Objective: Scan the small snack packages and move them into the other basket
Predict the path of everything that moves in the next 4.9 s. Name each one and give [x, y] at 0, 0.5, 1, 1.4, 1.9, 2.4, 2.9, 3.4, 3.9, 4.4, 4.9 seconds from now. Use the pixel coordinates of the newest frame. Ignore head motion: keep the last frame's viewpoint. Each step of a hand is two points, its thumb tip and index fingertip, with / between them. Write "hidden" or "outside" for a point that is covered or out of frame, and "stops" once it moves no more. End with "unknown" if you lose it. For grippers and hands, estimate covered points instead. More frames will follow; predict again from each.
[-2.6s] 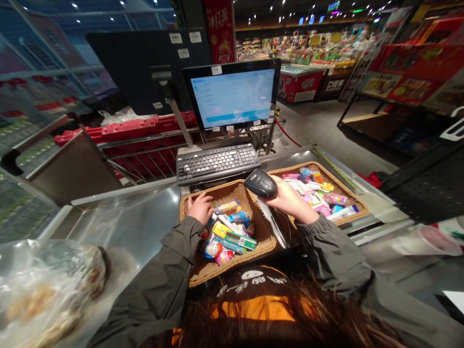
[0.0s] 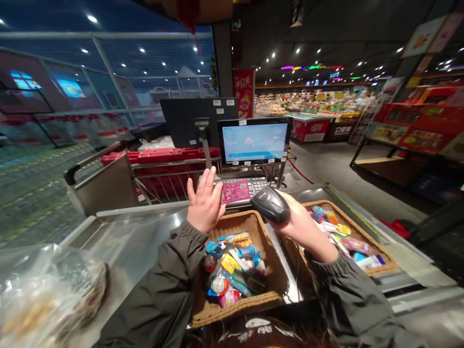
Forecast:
black barcode scanner: [270, 205] [262, 206] [267, 207] [273, 215] [284, 225] [302, 229] [383, 220] [387, 216] [373, 215] [321, 202] [270, 202]
bright pink candy box: [236, 191] [232, 190] [236, 191] [241, 205] [247, 254] [249, 286] hidden hidden hidden [242, 285] [242, 285]
pink-edged candy case with white label: hidden hidden hidden hidden hidden hidden hidden [317, 224] [316, 221] [282, 191] [238, 192]
left hand: [224, 203]/[223, 185] [219, 203]/[219, 184] [224, 203]/[224, 185] [230, 215]/[230, 199] [237, 261]/[238, 245] [243, 291]/[246, 269] [307, 233]/[304, 219] [321, 233]/[310, 219] [312, 230]/[311, 212] [276, 203]/[279, 180] [235, 207]/[231, 182]
right hand: [272, 218]/[265, 198] [264, 220]/[257, 199] [268, 222]/[262, 200] [273, 229]/[269, 208] [283, 239]/[280, 224] [302, 245]/[297, 229] [368, 230]/[373, 220] [374, 224]/[378, 216] [362, 224]/[365, 213] [319, 213]/[316, 193] [275, 218]/[266, 201]

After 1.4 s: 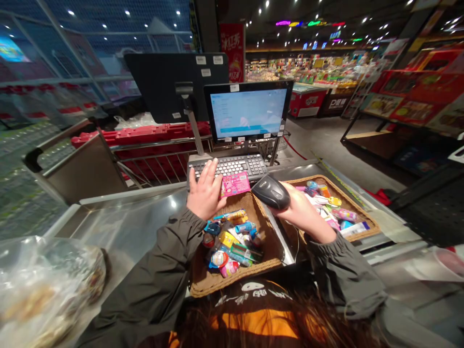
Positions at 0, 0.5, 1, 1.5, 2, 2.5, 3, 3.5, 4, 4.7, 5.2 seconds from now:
black barcode scanner: [271, 192] [281, 201] [299, 204] [377, 191] [381, 186] [367, 187] [320, 176] [268, 179] [258, 192] [264, 194] [273, 199]
bright pink candy box: [236, 184] [245, 229] [252, 254] hidden hidden hidden [239, 255] stops
pink-edged candy case with white label: hidden hidden hidden hidden [308, 199] [308, 196] [278, 167] [232, 170] [222, 173] [227, 182] [244, 221]
left hand: [225, 195]/[224, 178] [234, 238]/[235, 223] [241, 262]/[243, 243] [301, 207]/[299, 194] [313, 206]/[303, 193] [306, 204]/[305, 187] [274, 180]/[277, 155] [230, 186]/[224, 159] [221, 189]/[213, 163] [224, 198]/[219, 170] [241, 237]/[241, 209]
right hand: [271, 206]/[266, 186] [281, 215]/[277, 200] [299, 219]/[294, 205] [362, 201]/[367, 191] [367, 195]/[371, 188] [356, 195]/[359, 185] [317, 188]/[316, 167] [273, 195]/[263, 178] [264, 208]/[253, 191] [268, 209]/[259, 193] [276, 213]/[268, 196]

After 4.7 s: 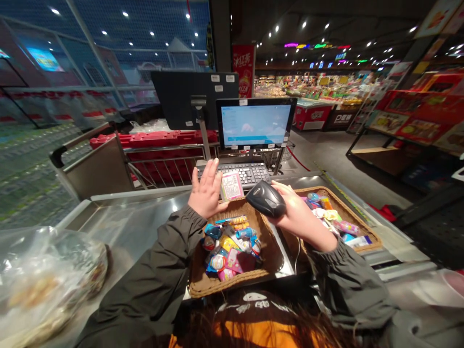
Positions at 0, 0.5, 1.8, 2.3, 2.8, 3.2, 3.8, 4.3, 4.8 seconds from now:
black barcode scanner: [265, 199] [274, 205] [353, 194] [357, 197] [333, 194] [316, 193] [294, 197] [290, 203] [274, 212]
pink-edged candy case with white label: [231, 187] [245, 226] hidden hidden [247, 259] stops
pink striped candy tube: hidden hidden hidden hidden [292, 193] [271, 179] [262, 163] [255, 169] [239, 203]
left hand: [228, 201]/[225, 175] [242, 241]/[243, 214] [321, 220]/[319, 217] [311, 214]/[311, 209] [277, 193]/[279, 190] [256, 182]/[257, 179] [244, 168]/[247, 163] [239, 175]/[241, 171] [227, 208]/[228, 204]
right hand: [269, 214]/[261, 198] [276, 219]/[269, 201] [349, 204]/[350, 194] [352, 209]/[353, 196] [327, 204]/[328, 189] [312, 205]/[314, 185] [295, 212]/[289, 195] [291, 216]/[285, 196] [275, 226]/[269, 209]

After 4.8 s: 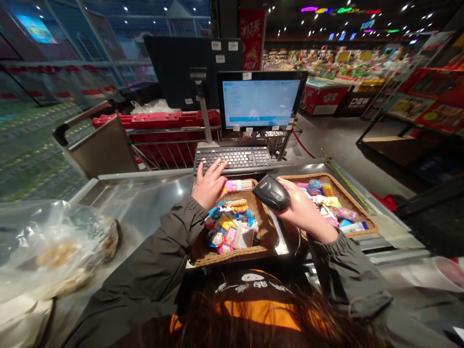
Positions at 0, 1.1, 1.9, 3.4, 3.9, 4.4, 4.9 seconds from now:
black barcode scanner: [271, 193] [317, 199] [366, 190] [276, 186] [264, 187] [263, 190] [260, 196]
white and red chocolate pack: hidden hidden [307, 199] [238, 157] [227, 158] [226, 168] [225, 199]
left hand: [225, 189]/[226, 185] [263, 213]/[262, 199] [315, 210]/[304, 196] [234, 170]/[231, 149] [223, 172]/[220, 150] [221, 182]/[218, 161] [220, 211]/[218, 193]
right hand: [271, 207]/[266, 191] [312, 211]/[314, 190] [355, 198]/[361, 186] [278, 199]/[272, 187] [266, 201]/[259, 189] [263, 202]/[258, 188] [261, 208]/[256, 195]

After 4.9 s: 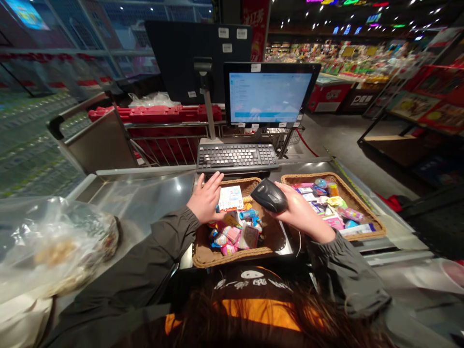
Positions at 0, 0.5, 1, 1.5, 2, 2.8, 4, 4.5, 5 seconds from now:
black barcode scanner: [269, 196] [261, 203] [322, 197] [364, 194] [361, 189] [358, 187] [357, 190] [351, 190] [309, 187]
white and red chocolate pack: [231, 198] [220, 210] [217, 207] stops
long white and blue snack bar: hidden hidden hidden hidden hidden hidden [289, 186] [295, 170] [273, 165]
left hand: [225, 211]/[223, 192] [220, 216]/[215, 203] [265, 201]/[263, 187] [307, 189]/[302, 185] [305, 184]/[304, 185] [299, 187]/[300, 186] [281, 184]/[278, 186] [281, 167]/[278, 172] [257, 153]/[255, 162]
right hand: [270, 209]/[264, 196] [261, 216]/[257, 199] [317, 210]/[316, 189] [353, 202]/[361, 186] [351, 199]/[360, 179] [350, 196]/[355, 180] [349, 202]/[351, 183] [344, 201]/[347, 178] [310, 200]/[304, 181]

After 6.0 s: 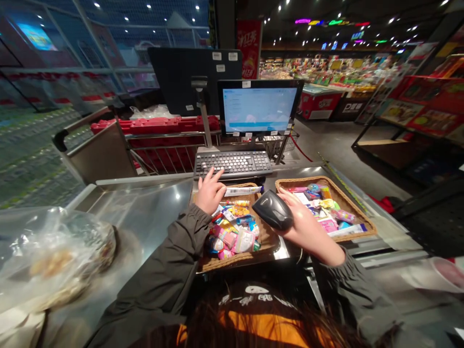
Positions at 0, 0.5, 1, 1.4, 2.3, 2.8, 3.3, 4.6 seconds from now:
black barcode scanner: [273, 210] [286, 213] [334, 206] [356, 203] [356, 197] [354, 197] [359, 199] [364, 198]
long white and blue snack bar: [243, 190] [240, 211] [242, 206] [244, 203] stops
left hand: [225, 188]/[225, 196] [227, 205]/[228, 210] [258, 200]/[255, 193] [298, 204]/[290, 197] [296, 199]/[293, 197] [301, 206]/[300, 204] [311, 211]/[301, 210] [301, 189]/[299, 191]
right hand: [275, 224]/[268, 208] [285, 225]/[280, 209] [326, 218]/[330, 197] [347, 212]/[354, 193] [348, 206]/[356, 187] [345, 207]/[353, 188] [350, 209]/[357, 190] [354, 205]/[361, 188]

